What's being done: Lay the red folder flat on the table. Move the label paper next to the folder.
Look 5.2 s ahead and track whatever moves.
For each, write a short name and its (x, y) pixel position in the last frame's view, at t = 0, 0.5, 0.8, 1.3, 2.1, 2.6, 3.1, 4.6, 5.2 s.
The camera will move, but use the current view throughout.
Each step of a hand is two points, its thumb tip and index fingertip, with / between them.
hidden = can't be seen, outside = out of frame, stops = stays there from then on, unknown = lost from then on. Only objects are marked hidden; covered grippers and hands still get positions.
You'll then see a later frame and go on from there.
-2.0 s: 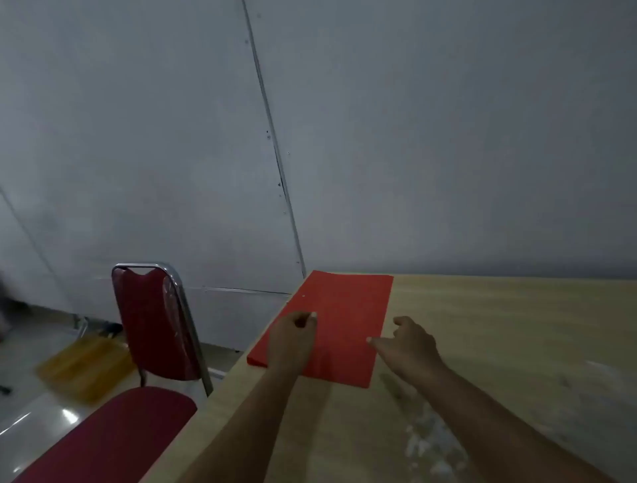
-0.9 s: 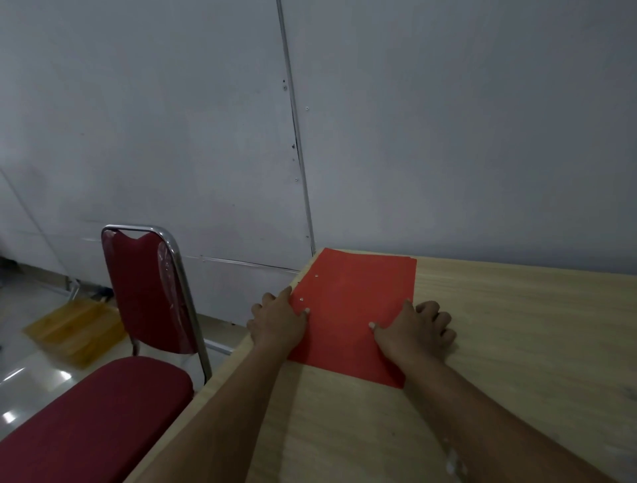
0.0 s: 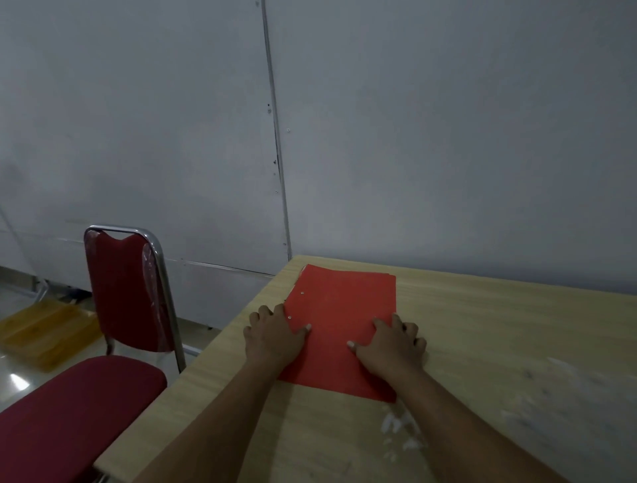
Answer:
red folder: (336, 323) (384, 355) (408, 364) (405, 362) (405, 360) (381, 361) stops
left hand: (310, 322)/(282, 306) (360, 360)/(324, 341) (384, 375)/(344, 350) (380, 374)/(341, 349) (380, 369)/(346, 349) (497, 380)/(481, 372) outside outside outside
right hand: (348, 340)/(374, 316) (406, 384)/(432, 349) (435, 401)/(461, 364) (434, 404)/(458, 366) (460, 383)/(466, 376) (549, 387)/(553, 407) outside outside outside

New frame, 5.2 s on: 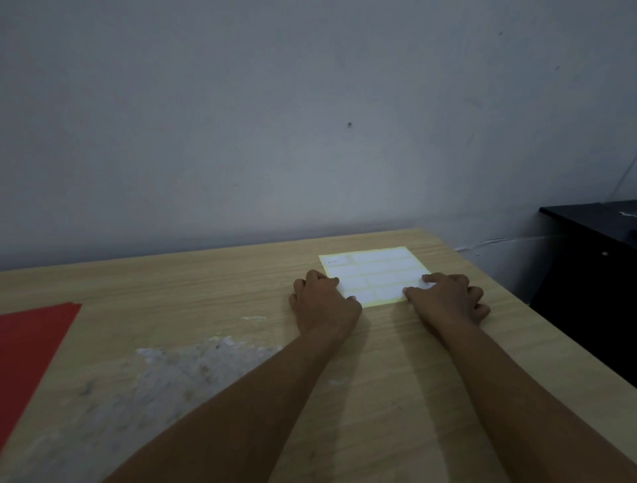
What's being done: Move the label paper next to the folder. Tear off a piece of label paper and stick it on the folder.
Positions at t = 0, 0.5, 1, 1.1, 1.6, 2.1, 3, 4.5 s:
sheet of white labels on yellow backing: (379, 275) (337, 305) (242, 344) (220, 353) (193, 365) (193, 364) (200, 361) (232, 351)
small white label sticker: (336, 260) (285, 288) (171, 330) (144, 340) (108, 357) (107, 356) (113, 350) (130, 340)
left hand: (352, 295)/(336, 282) (307, 328)/(290, 323) (189, 373)/(178, 368) (161, 383)/(149, 371) (122, 400)/(102, 413) (115, 401)/(103, 397) (118, 399)/(113, 376) (128, 376)/(117, 331)
right hand: (407, 288)/(426, 278) (355, 314)/(377, 301) (255, 360)/(292, 340) (232, 369)/(271, 349) (203, 384)/(245, 362) (202, 383)/(244, 363) (164, 338)/(178, 327) (175, 321)/(175, 326)

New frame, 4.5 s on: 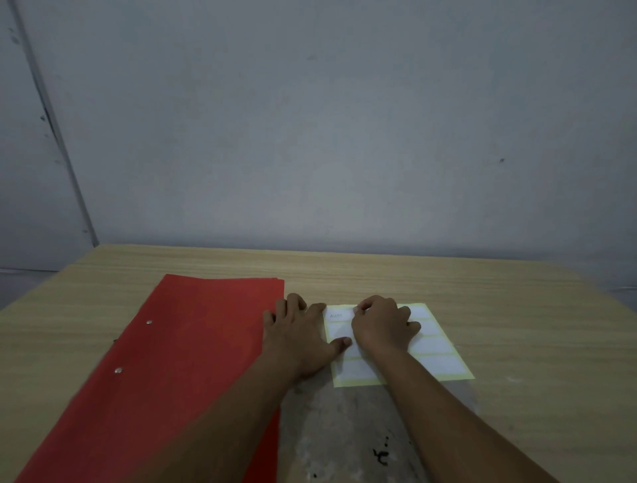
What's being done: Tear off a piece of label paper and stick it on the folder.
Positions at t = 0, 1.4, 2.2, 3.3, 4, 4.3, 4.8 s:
small white label sticker: (340, 314) (234, 299) (172, 298) stops
left hand: (350, 339)/(322, 306) (216, 297)/(213, 293) (158, 290)/(162, 288) (157, 288)/(164, 286) (158, 291)/(160, 290) (158, 293)/(161, 291) (163, 292)/(171, 289)
right hand: (363, 306)/(359, 311) (252, 290)/(254, 287) (190, 292)/(192, 289) (191, 291)/(194, 289) (193, 293)/(195, 291) (193, 294)/(197, 289) (182, 301)/(179, 291)

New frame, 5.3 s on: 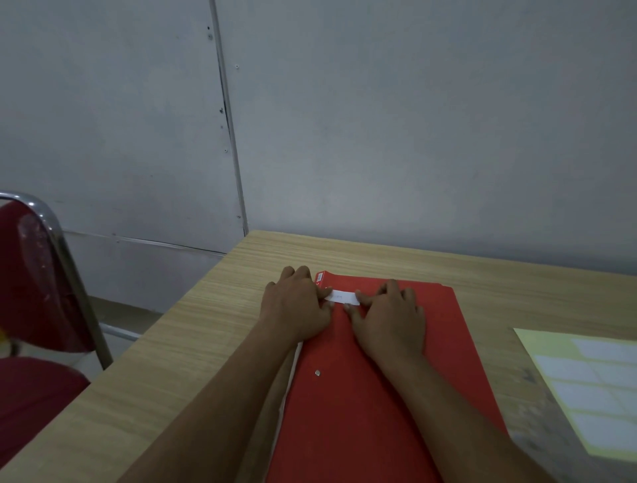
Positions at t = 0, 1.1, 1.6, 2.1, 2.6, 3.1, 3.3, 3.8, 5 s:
left hand: (332, 300)/(329, 286) (340, 308)/(334, 305) (330, 307)/(324, 300) (327, 304)/(326, 282) (328, 304)/(325, 290) (330, 304)/(330, 288) (329, 305)/(326, 288) (328, 304)/(323, 288) (329, 300)/(319, 299)
right hand: (350, 300)/(358, 290) (343, 313)/(346, 304) (348, 314)/(355, 303) (351, 313)/(357, 293) (351, 313)/(350, 290) (350, 315)/(345, 290) (351, 315)/(350, 290) (351, 314)/(352, 291) (366, 315)/(374, 310)

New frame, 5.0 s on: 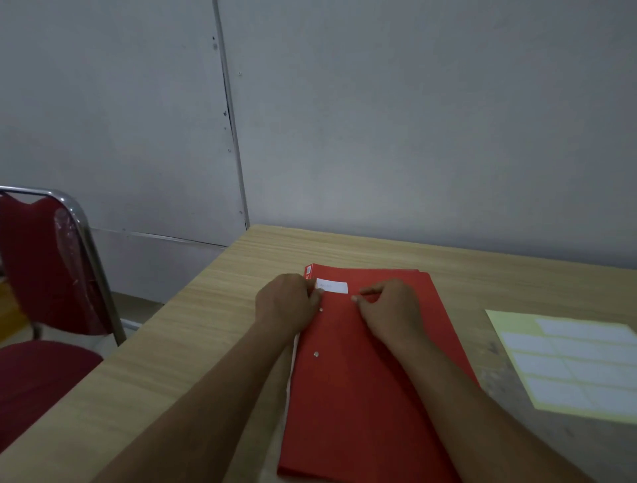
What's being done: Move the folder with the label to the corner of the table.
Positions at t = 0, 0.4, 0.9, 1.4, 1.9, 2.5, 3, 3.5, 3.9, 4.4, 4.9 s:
red folder: (374, 356) (377, 353) (374, 347) (366, 344) (328, 335) (295, 313) (285, 300) (285, 301) (287, 301) (285, 301) (276, 283)
small white label sticker: (331, 286) (331, 287) (330, 289) (324, 288) (286, 278) (252, 258) (241, 249) (241, 247) (244, 246) (242, 245) (255, 249)
left hand: (320, 284)/(312, 284) (326, 300)/(300, 309) (322, 321)/(293, 321) (315, 319)/(290, 314) (272, 303)/(250, 306) (240, 278)/(220, 282) (225, 265)/(213, 271) (225, 263)/(215, 272) (227, 262)/(216, 270) (228, 259)/(216, 264) (368, 300)/(365, 307)
right hand: (353, 297)/(360, 293) (400, 330)/(460, 319) (400, 349)/(452, 334) (395, 347)/(441, 335) (347, 326)/(397, 317) (304, 295)/(341, 288) (291, 283)/(326, 276) (290, 282)/(326, 276) (291, 282)/(325, 282) (299, 273)/(324, 267) (414, 305)/(429, 321)

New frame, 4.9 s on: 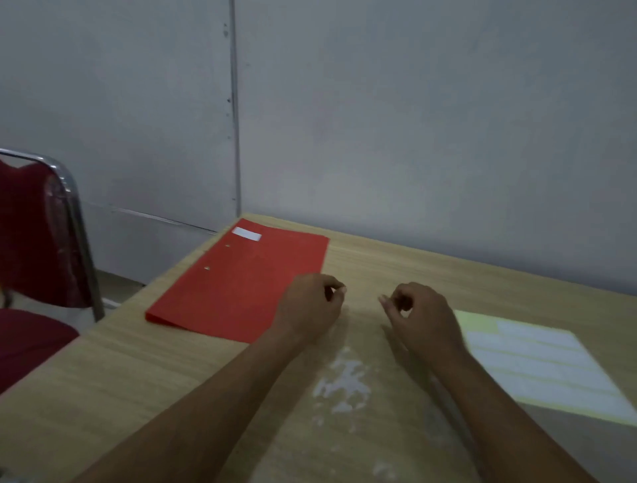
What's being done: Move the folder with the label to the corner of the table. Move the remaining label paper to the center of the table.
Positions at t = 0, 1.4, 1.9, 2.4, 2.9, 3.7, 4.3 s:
sheet of white labels on yellow backing: (538, 362) (480, 354) (542, 360) (600, 357) (621, 349) stops
left hand: (348, 290)/(344, 297) (525, 361)/(502, 348) (621, 381)/(578, 346) outside/(636, 334) outside outside outside
right hand: (389, 298)/(400, 313) (598, 376)/(602, 360) outside outside outside outside outside

